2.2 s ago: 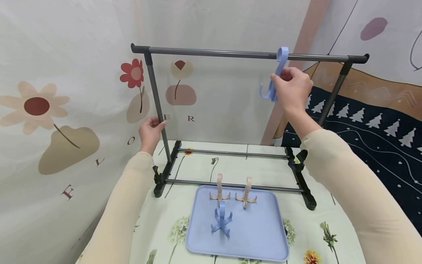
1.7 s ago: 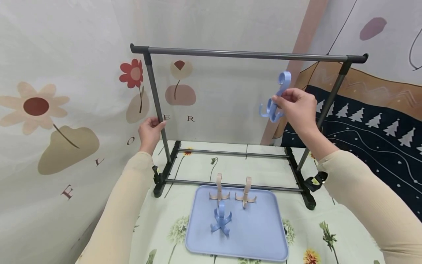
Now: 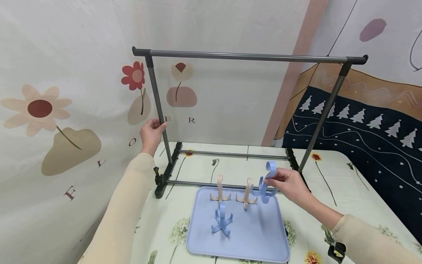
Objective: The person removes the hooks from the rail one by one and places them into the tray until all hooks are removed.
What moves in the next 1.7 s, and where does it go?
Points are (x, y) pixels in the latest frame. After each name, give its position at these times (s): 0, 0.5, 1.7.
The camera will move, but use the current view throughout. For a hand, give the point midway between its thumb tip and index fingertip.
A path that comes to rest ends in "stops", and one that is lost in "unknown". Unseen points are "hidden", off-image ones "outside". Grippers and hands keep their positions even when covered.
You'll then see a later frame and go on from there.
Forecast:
blue plastic multi-prong hook: (267, 183) (263, 200) (253, 216)
right hand: (260, 182) (256, 199) (248, 214)

